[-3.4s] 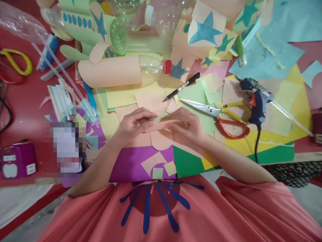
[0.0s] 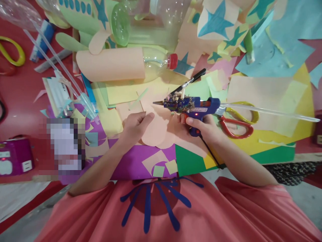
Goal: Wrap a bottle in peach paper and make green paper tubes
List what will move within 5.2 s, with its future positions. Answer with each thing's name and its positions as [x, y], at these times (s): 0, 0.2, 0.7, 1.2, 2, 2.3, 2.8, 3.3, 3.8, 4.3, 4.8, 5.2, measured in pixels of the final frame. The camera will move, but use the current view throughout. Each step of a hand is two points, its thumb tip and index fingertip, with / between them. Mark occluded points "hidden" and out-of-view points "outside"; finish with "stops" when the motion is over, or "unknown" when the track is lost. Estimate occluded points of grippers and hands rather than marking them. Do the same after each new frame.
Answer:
blue hot glue gun: [196, 108] [191, 110] [191, 110] [190, 110] [192, 110] [193, 110] [195, 109] [197, 108] [199, 108] [202, 106] [203, 105] [205, 104]
rounded peach paper cutout: [155, 128] [154, 128] [154, 128] [155, 128] [155, 127] [155, 126] [154, 123] [153, 121] [151, 120] [148, 118] [147, 116] [150, 118]
left hand: [153, 115]/[141, 126] [154, 115]/[142, 126] [153, 115]/[144, 128] [154, 115]/[143, 128] [153, 114]/[143, 126] [152, 113]/[142, 125] [151, 112]/[140, 125] [147, 110]/[136, 124] [146, 108]/[134, 123] [142, 106]/[130, 122] [142, 105]/[128, 121] [146, 107]/[131, 123]
right hand: [183, 120]/[184, 123] [180, 121]/[182, 124] [181, 122]/[183, 128] [180, 122]/[185, 129] [179, 121]/[183, 127] [180, 120]/[185, 129] [182, 119]/[187, 128] [184, 119]/[187, 126] [185, 118]/[187, 124] [189, 116]/[190, 120] stops

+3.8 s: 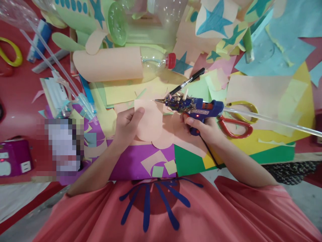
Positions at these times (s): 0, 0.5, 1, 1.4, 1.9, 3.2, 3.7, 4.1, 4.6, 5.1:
blue hot glue gun: [197, 108] [199, 106] [201, 105] [203, 104] [195, 111] [200, 108] [222, 105] [241, 104] [263, 101] [263, 101]
rounded peach paper cutout: [149, 120] [146, 118] [145, 117] [148, 119] [153, 123] [146, 118] [143, 116] [160, 127] [159, 123] [169, 118]
left hand: [144, 109]/[132, 124] [140, 107]/[128, 123] [140, 105]/[126, 122] [144, 107]/[129, 124] [149, 113]/[135, 128] [142, 107]/[126, 128] [137, 106]/[124, 126] [153, 117]/[141, 132] [148, 114]/[139, 129] [140, 107]/[145, 119]

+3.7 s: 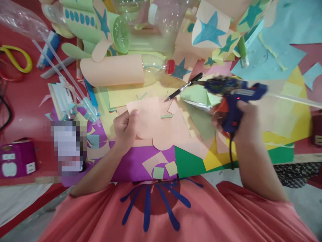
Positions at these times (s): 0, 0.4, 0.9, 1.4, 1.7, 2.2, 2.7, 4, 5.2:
blue hot glue gun: [219, 107] [236, 105] [257, 103] stops
rounded peach paper cutout: [144, 118] [160, 128] [160, 125] [169, 120] [173, 115] [167, 119] [162, 127] stops
narrow green paper strip: [142, 97] [142, 97] [142, 97] [142, 97] [138, 102] [145, 93] [164, 113] [163, 113] [161, 121]
left hand: [139, 108]/[127, 128] [154, 119]/[143, 133] [150, 116]/[140, 130] [142, 109]/[146, 121] [139, 108]/[137, 103] [145, 97]/[140, 93] [160, 115]/[160, 114] [159, 116]/[161, 112] [163, 125]/[160, 120]

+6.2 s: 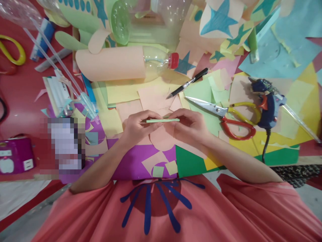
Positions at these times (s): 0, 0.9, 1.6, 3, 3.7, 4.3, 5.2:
left hand: [165, 124]/[162, 120] [161, 123]/[160, 119] [161, 124]/[160, 119] [164, 125]/[163, 119] [161, 123]/[163, 118] [159, 123]/[165, 119] [160, 124]/[162, 108]
right hand: [169, 123]/[167, 121] [171, 123]/[169, 118] [171, 125]/[166, 119] [173, 125]/[164, 120] [173, 123]/[166, 112] [171, 123]/[164, 117] [174, 124]/[164, 119]

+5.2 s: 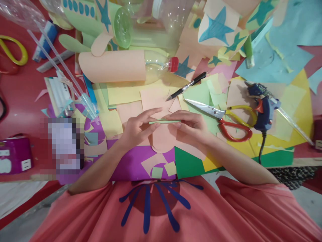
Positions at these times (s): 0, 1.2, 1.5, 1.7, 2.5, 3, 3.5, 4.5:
rounded peach paper cutout: [165, 127] [163, 126] [164, 126] [165, 126] [166, 125] [167, 125] [167, 125] [176, 138]
narrow green paper strip: [165, 122] [163, 119] [165, 121] [165, 122] [165, 124] [167, 124] [167, 124] [173, 128]
left hand: [160, 125]/[162, 109] [158, 123]/[154, 121] [161, 125]/[153, 123] [163, 127]/[151, 124] [158, 121]/[155, 124] [156, 118]/[153, 117] [159, 122]/[155, 126] [158, 121]/[154, 115]
right hand: [173, 126]/[164, 121] [197, 102]/[199, 121] [185, 116]/[185, 109] [173, 124]/[171, 121] [174, 125]/[170, 126] [175, 126]/[170, 126] [174, 125]/[170, 126] [179, 125]/[176, 126]

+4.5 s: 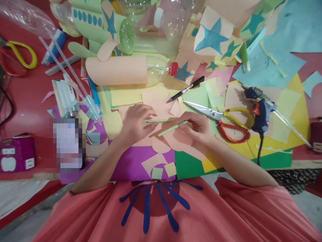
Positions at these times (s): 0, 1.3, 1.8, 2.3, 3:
rounded peach paper cutout: [176, 138] [157, 131] [154, 133] [148, 129] [145, 128]
narrow green paper strip: [173, 128] [153, 115] [150, 117] [149, 113] [145, 111]
rounded peach cutout with green edge: [159, 139] [142, 107] [150, 108] [151, 110] [148, 108]
scissors with red and yellow handles: [220, 116] [220, 116] [220, 116] [231, 99] [229, 104]
light green paper scrap: [201, 101] [201, 101] [201, 101] [201, 101] [193, 111]
left hand: [159, 122]/[154, 116] [152, 123]/[158, 110] [150, 117]/[152, 106] [145, 114]/[153, 109] [140, 113]/[148, 104]
right hand: [179, 126]/[176, 127] [170, 124]/[168, 125] [188, 112]/[184, 112] [217, 95]/[215, 93] [192, 130]/[187, 124]

